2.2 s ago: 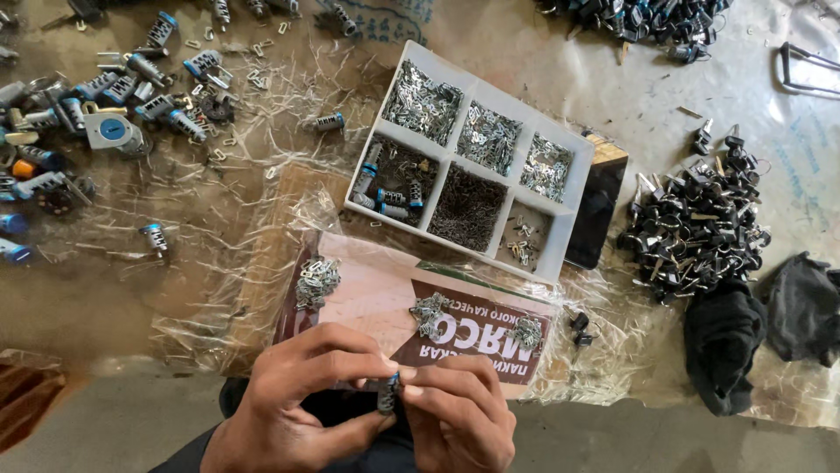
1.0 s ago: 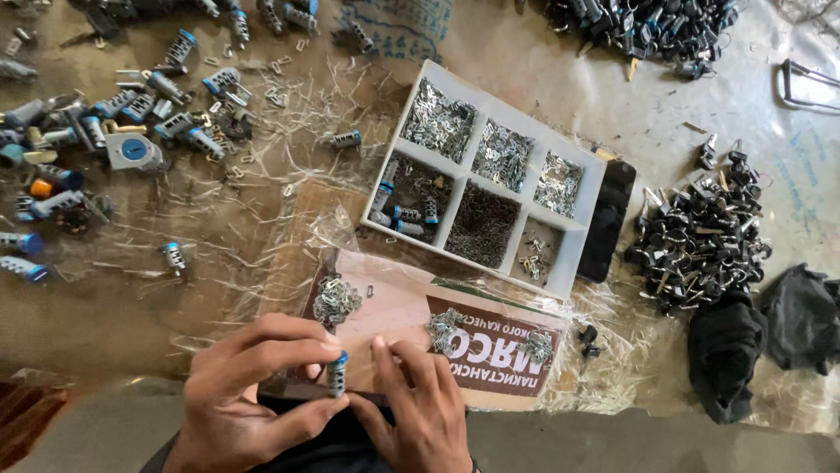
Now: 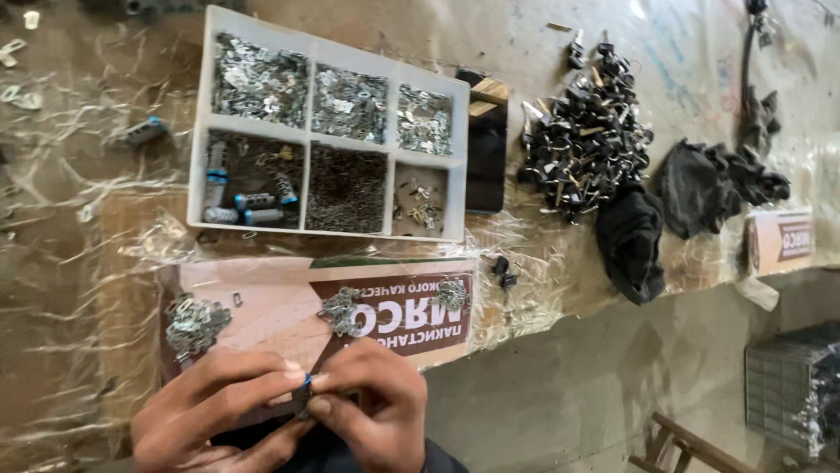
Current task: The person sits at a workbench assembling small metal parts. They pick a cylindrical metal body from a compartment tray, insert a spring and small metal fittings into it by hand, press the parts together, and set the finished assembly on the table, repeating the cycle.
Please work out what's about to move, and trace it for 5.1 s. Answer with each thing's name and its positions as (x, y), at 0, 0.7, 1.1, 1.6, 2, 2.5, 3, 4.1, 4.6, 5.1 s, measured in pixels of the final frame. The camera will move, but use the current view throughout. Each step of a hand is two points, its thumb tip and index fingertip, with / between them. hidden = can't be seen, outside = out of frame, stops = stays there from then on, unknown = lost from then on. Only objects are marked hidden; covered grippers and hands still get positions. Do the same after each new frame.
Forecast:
grey lock cylinder with blue cap: (302, 395) (184, 404) (301, 409) (321, 400) (324, 392) (340, 399) (358, 400) (373, 398) (376, 393) (373, 407)
left hand: (307, 413)/(291, 370) (199, 425)/(153, 378) (300, 423)/(289, 376) (320, 423)/(313, 374) (322, 405)/(317, 367) (332, 421)/(336, 377) (347, 425)/(356, 376) (364, 422)/(370, 376) (367, 411)/(375, 369) (368, 427)/(375, 384)
right hand: (314, 405)/(320, 385) (224, 394)/(248, 310) (315, 404)/(323, 393) (328, 396)/(345, 390) (339, 392)/(341, 384) (352, 393)/(354, 367) (395, 378)/(472, 313) (382, 399)/(392, 392) (392, 382)/(411, 381) (388, 394)/(391, 372)

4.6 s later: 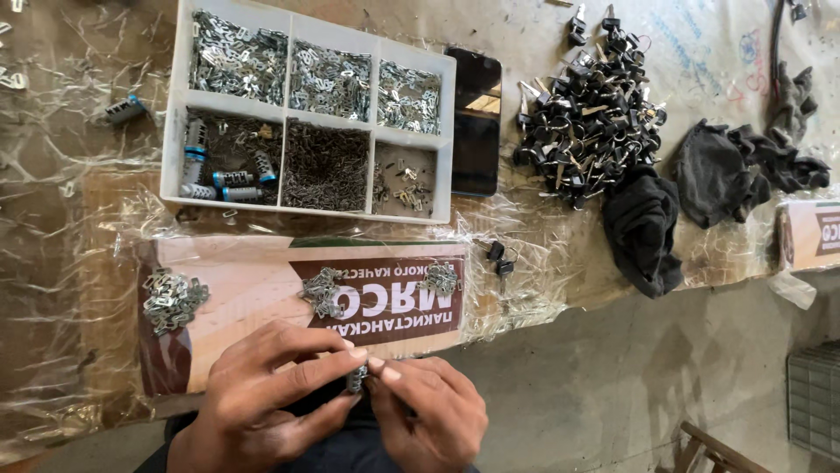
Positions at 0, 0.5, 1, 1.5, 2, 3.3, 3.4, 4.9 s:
grey lock cylinder with blue cap: (356, 378) (356, 393) (133, 375) (257, 388) (315, 378) (303, 370) (310, 372) (350, 387)
left hand: (349, 397)/(353, 353) (348, 413)/(351, 367) (157, 400)/(103, 346) (261, 406)/(240, 360) (311, 398)/(305, 351) (307, 389)/(296, 341) (312, 396)/(303, 345) (341, 407)/(344, 360)
right hand: (375, 368)/(391, 366) (375, 383)/(380, 360) (195, 372)/(222, 284) (306, 388)/(314, 384) (330, 384)/(350, 382) (327, 378)/(355, 317) (333, 378)/(355, 317) (356, 397)/(372, 390)

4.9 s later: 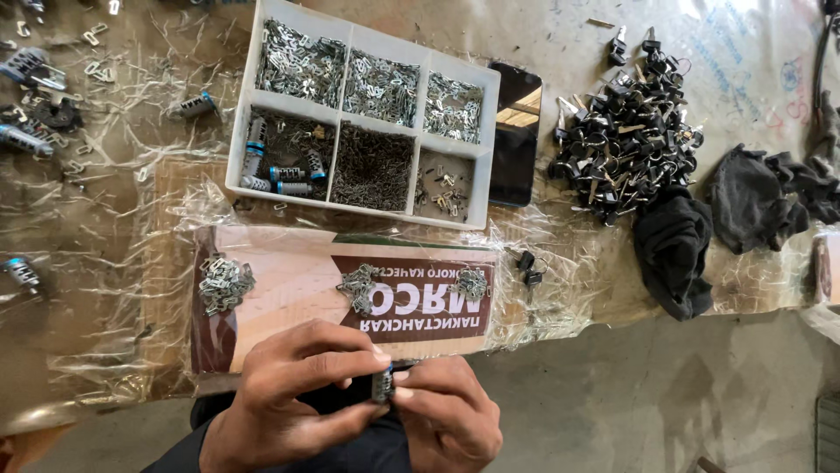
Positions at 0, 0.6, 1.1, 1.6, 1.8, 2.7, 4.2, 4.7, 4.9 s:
grey lock cylinder with blue cap: (382, 384) (395, 381) (372, 342) (362, 332) (360, 338) (343, 337) (330, 336) (337, 344) (338, 338)
black-headed keys on ring: (529, 269) (529, 269) (529, 269) (483, 350) (426, 342) (385, 336) (381, 338) (363, 340) (363, 335)
left hand: (371, 403)/(378, 357) (384, 396)/(394, 359) (360, 349)/(370, 326) (356, 341)/(368, 320) (355, 345)/(365, 329) (338, 339)/(346, 326) (332, 335)/(330, 325) (329, 336)/(330, 330) (333, 342)/(324, 324)
right hand: (386, 394)/(403, 389) (404, 385)/(417, 362) (530, 275)/(550, 257) (493, 339)/(499, 320) (430, 348)/(440, 330) (386, 341)/(403, 329) (381, 338)/(390, 324) (358, 341)/(367, 325) (363, 342)/(372, 324)

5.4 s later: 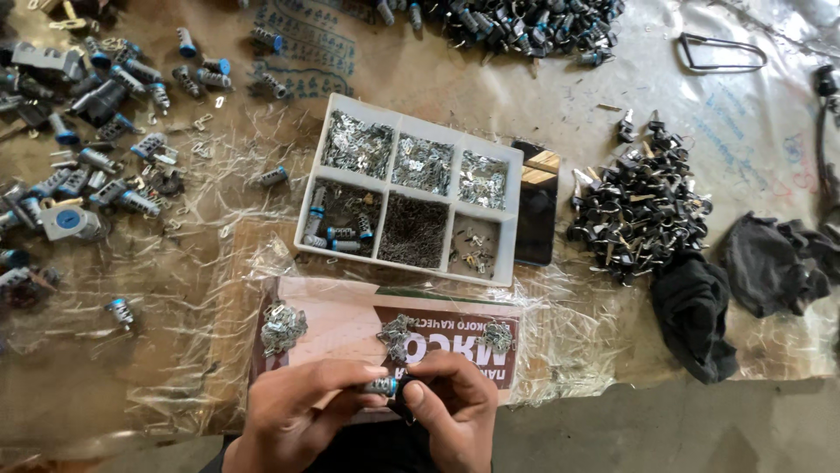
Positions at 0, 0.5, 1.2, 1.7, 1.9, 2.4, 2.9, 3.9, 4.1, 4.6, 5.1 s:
grey lock cylinder with blue cap: (381, 386) (406, 350) hidden hidden hidden hidden hidden hidden hidden hidden hidden
black-headed keys on ring: (406, 392) (434, 338) hidden hidden hidden hidden hidden hidden hidden hidden hidden
black-headed keys on ring: (625, 127) (625, 127) (637, 127) (627, 116) (666, 143) (581, 293) (552, 305) (559, 312) stops
grey lock cylinder with blue cap: (340, 233) (340, 233) (340, 233) (340, 233) (340, 233) hidden hidden (453, 331) (439, 320) (396, 223) (398, 227)
left hand: (367, 393)/(367, 367) (364, 375)/(354, 354) (354, 376)/(356, 344) (363, 355)/(351, 334) (364, 345)/(359, 325) (343, 239)/(351, 216) (332, 222)/(344, 205) (440, 353)/(457, 306) (431, 342)/(442, 298) (402, 244)/(396, 196) (404, 253)/(399, 206)
right hand: (413, 386)/(417, 371) (442, 347)/(436, 334) (620, 131)/(640, 119) (616, 113)/(626, 105) (658, 154)/(664, 139) (582, 302)/(590, 279) (548, 307)/(556, 296) (463, 344)/(465, 331) (447, 331)/(451, 320) (408, 228)/(414, 216) (425, 232)/(422, 228)

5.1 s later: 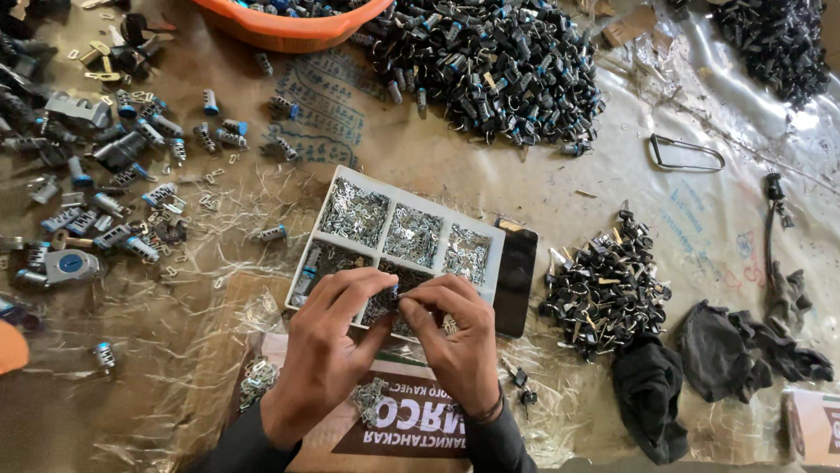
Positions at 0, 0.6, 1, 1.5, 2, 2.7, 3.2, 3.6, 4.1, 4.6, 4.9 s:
grey lock cylinder with blue cap: (385, 300) (396, 312) (398, 312) (402, 319) (383, 305) (387, 300) (387, 302) (394, 309) (399, 313) (387, 302) (384, 301)
left hand: (386, 320)/(387, 279) (389, 326)/(403, 289) (397, 329)/(401, 291) (396, 331)/(406, 299) (387, 319)/(388, 282) (389, 318)/(389, 280) (386, 318)/(388, 281) (392, 319)/(396, 288) (394, 328)/(401, 299) (387, 319)/(390, 280) (385, 320)/(389, 276)
right hand: (408, 302)/(406, 298) (409, 316)/(412, 304) (415, 320)/(413, 310) (415, 327)/(414, 319) (395, 300)/(401, 292) (409, 286)/(412, 279) (406, 311)/(407, 300) (408, 315)/(409, 304) (409, 323)/(409, 313) (407, 291)/(413, 276) (406, 285)/(408, 275)

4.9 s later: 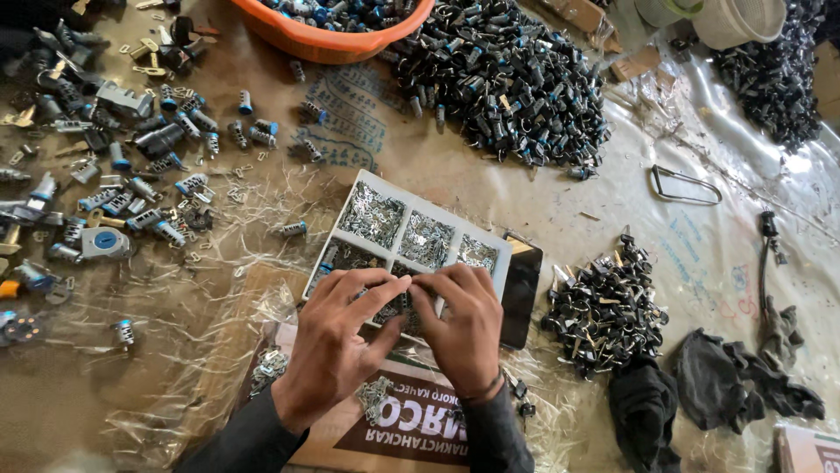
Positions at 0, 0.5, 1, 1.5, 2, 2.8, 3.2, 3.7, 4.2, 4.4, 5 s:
grey lock cylinder with blue cap: (395, 302) (398, 308) (403, 310) (405, 310) (400, 309) (400, 309) (402, 311) (401, 311) (401, 349) (410, 361) (367, 422)
left hand: (395, 321)/(403, 278) (402, 322)/(399, 285) (402, 323)/(407, 289) (402, 326)/(408, 291) (401, 325)/(401, 286) (405, 325)/(400, 286) (404, 326)/(401, 289) (402, 327)/(399, 288) (409, 374)/(412, 330) (410, 382)/(417, 341) (366, 446)/(363, 389)
right hand: (416, 289)/(419, 280) (415, 307)/(414, 300) (412, 313)/(416, 301) (415, 314)/(414, 304) (418, 293)/(424, 278) (418, 317)/(419, 312) (415, 318)/(418, 311) (429, 307)/(437, 291) (409, 363)/(412, 333) (417, 374)/(421, 341) outside/(380, 422)

